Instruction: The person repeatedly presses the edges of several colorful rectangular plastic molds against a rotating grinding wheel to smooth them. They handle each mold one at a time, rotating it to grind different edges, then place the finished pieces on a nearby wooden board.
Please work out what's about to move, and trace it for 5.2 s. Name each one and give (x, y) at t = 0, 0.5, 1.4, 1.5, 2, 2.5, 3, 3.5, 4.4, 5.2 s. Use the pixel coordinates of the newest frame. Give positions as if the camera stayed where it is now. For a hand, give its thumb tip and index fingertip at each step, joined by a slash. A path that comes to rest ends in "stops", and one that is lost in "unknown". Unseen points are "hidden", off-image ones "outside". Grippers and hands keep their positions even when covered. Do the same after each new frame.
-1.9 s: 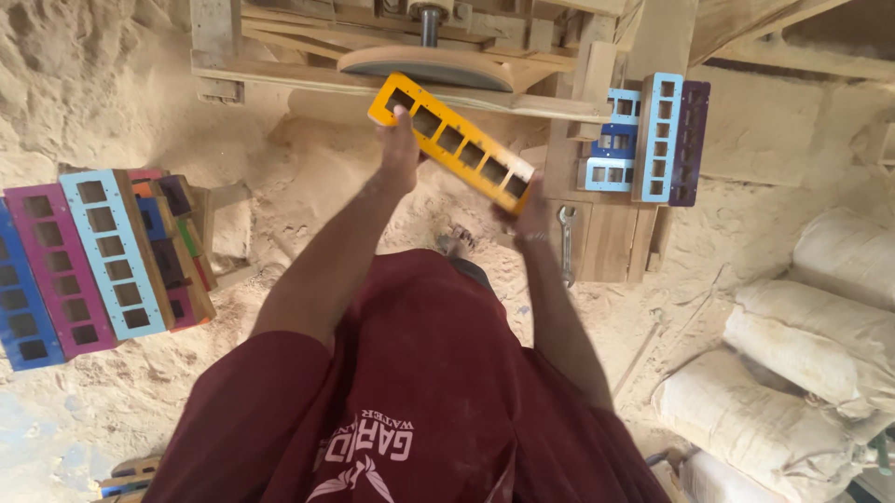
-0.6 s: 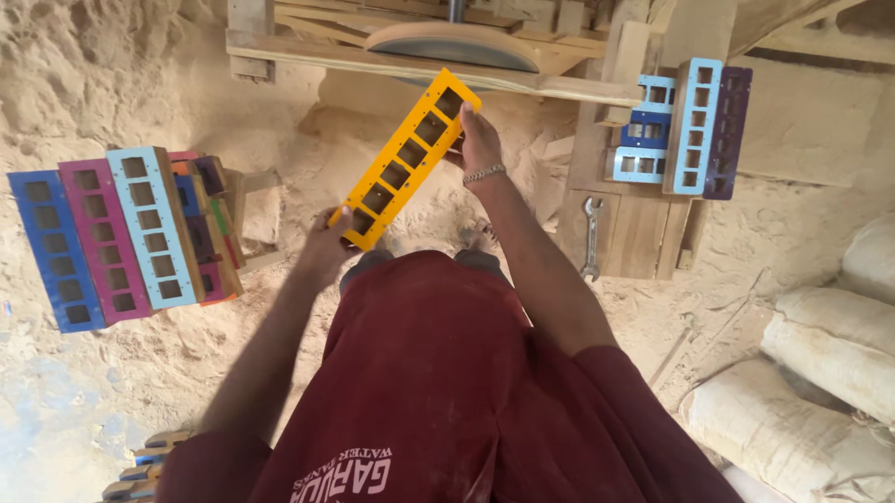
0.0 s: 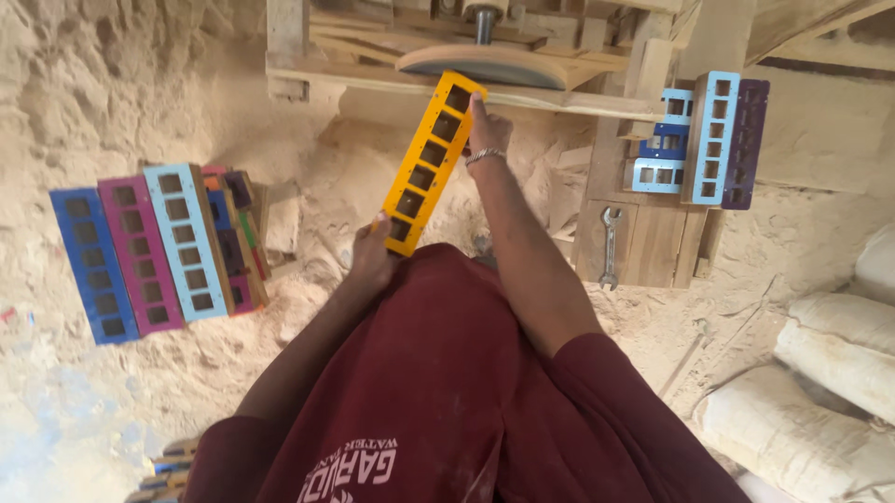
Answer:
yellow six-hole mold: (432, 163) (400, 130) (492, 128) (491, 142) (470, 180) (446, 170) (433, 158) (383, 130) (495, 164) (427, 76)
left hand: (380, 213)/(395, 218) (321, 138)/(316, 136) (445, 105)/(463, 106) (446, 108)/(462, 109) (459, 134)/(461, 120) (400, 190)/(390, 192) (393, 217)/(406, 224) (317, 137)/(318, 154) (424, 204)/(403, 176) (366, 61)/(370, 76)
right hand: (472, 92)/(469, 122) (481, 131)/(480, 135) (568, 135)/(561, 145) (554, 160)/(541, 169) (502, 214)/(512, 204) (508, 129)/(491, 123) (466, 89)/(465, 117) (458, 99)/(445, 114) (607, 172)/(574, 155) (521, 81)/(503, 86)

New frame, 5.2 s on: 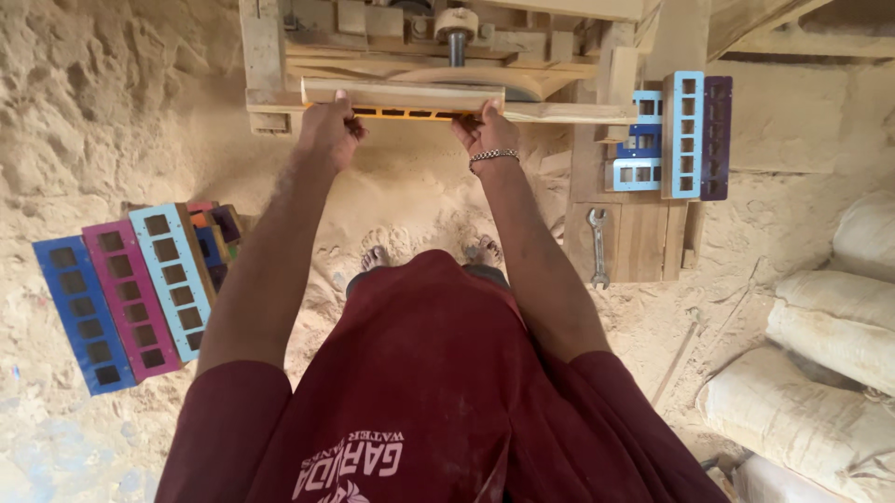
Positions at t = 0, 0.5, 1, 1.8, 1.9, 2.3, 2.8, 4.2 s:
yellow six-hole mold: (404, 101) (452, 117) (518, 118) (584, 193) (591, 219) (649, 164) (624, 145) (645, 140)
light blue six-hole mold: (175, 284) (175, 284) (175, 284) (175, 284) (175, 284) (175, 284) (175, 284) (116, 271)
left hand: (345, 91)/(350, 105) (396, 113)/(403, 127) (473, 112)/(476, 126) (533, 185)/(538, 188) (536, 201)/(543, 206) (488, 246)/(484, 241) (404, 278)/(398, 277) (193, 272)/(183, 285)
right hand: (494, 98)/(478, 104) (540, 116)/(523, 117) (608, 115)/(586, 118) (687, 217)/(647, 199) (702, 232)/(661, 213) (644, 238)/(650, 221) (631, 203)/(625, 198) (483, 271)/(493, 263)

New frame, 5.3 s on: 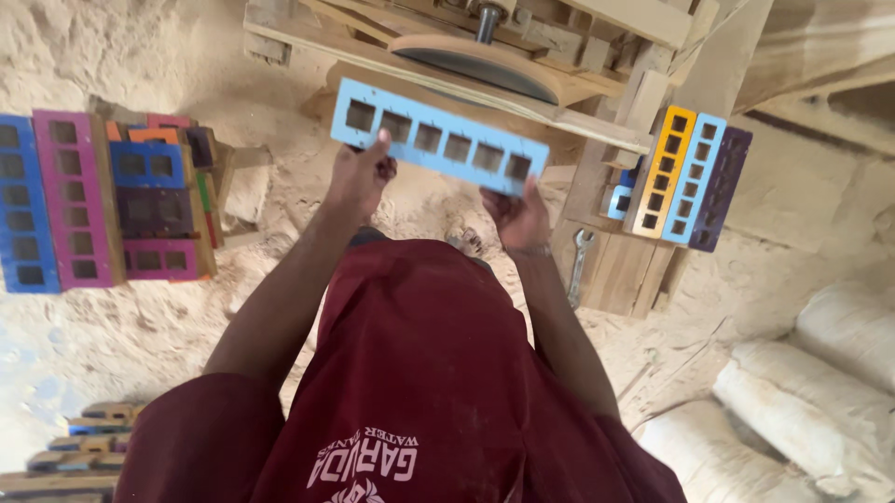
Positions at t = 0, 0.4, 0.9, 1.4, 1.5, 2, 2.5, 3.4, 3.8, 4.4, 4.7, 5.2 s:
light blue six-hole mold: (441, 138) (383, 85) (426, 99) (564, 137) (584, 143) (594, 188) (526, 209) (455, 177) (529, 198) (516, 219) (456, 154) (397, 100)
left hand: (384, 135)/(381, 136) (332, 87)/(331, 90) (380, 101)/(377, 98) (513, 134)/(510, 137) (533, 137)/(529, 142) (511, 191)/(510, 187) (498, 215)/(495, 176) (447, 138)/(452, 155) (519, 160)/(514, 176) (469, 193)/(470, 184) (402, 145)/(401, 139) (355, 95)/(359, 93)
right hand: (531, 177)/(503, 171) (480, 109)/(456, 128) (517, 123)/(496, 150) (641, 155)/(612, 182) (657, 161)/(628, 186) (669, 204)/(657, 183) (524, 213)/(558, 173) (482, 144)/(462, 167) (555, 167)/(526, 181) (543, 203)/(564, 177) (547, 172)/(519, 180) (495, 121)/(468, 149)

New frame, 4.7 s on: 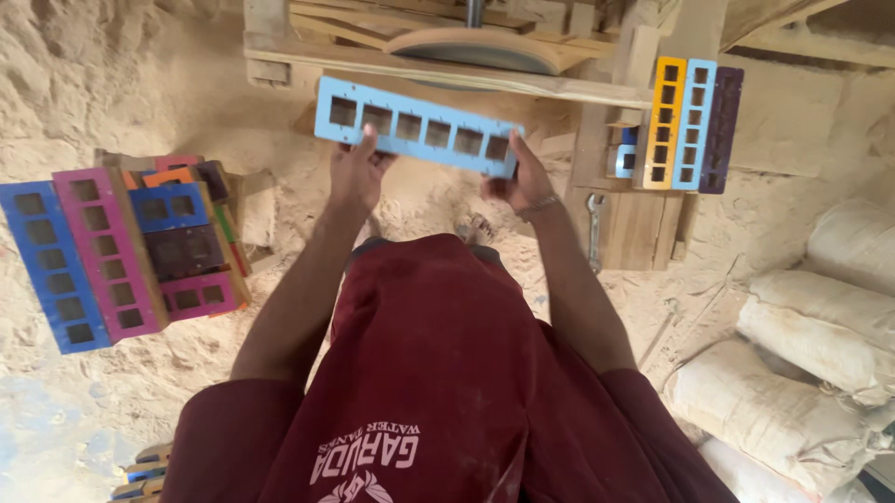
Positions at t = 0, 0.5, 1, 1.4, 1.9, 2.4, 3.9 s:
light blue six-hole mold: (420, 127) (357, 85) (445, 104) (544, 110) (567, 154) (492, 177) (538, 171)
left hand: (370, 130)/(368, 125) (316, 89)/(320, 87) (405, 111)/(404, 111) (511, 112)/(505, 113) (506, 179)/(475, 165) (488, 154)/(486, 148) (533, 139)/(524, 147)
right hand: (519, 133)/(494, 146) (460, 91)/(438, 124) (542, 106)/(520, 137) (640, 115)/(609, 141) (636, 154)/(645, 144) (516, 143)/(506, 140) (560, 131)/(544, 146)

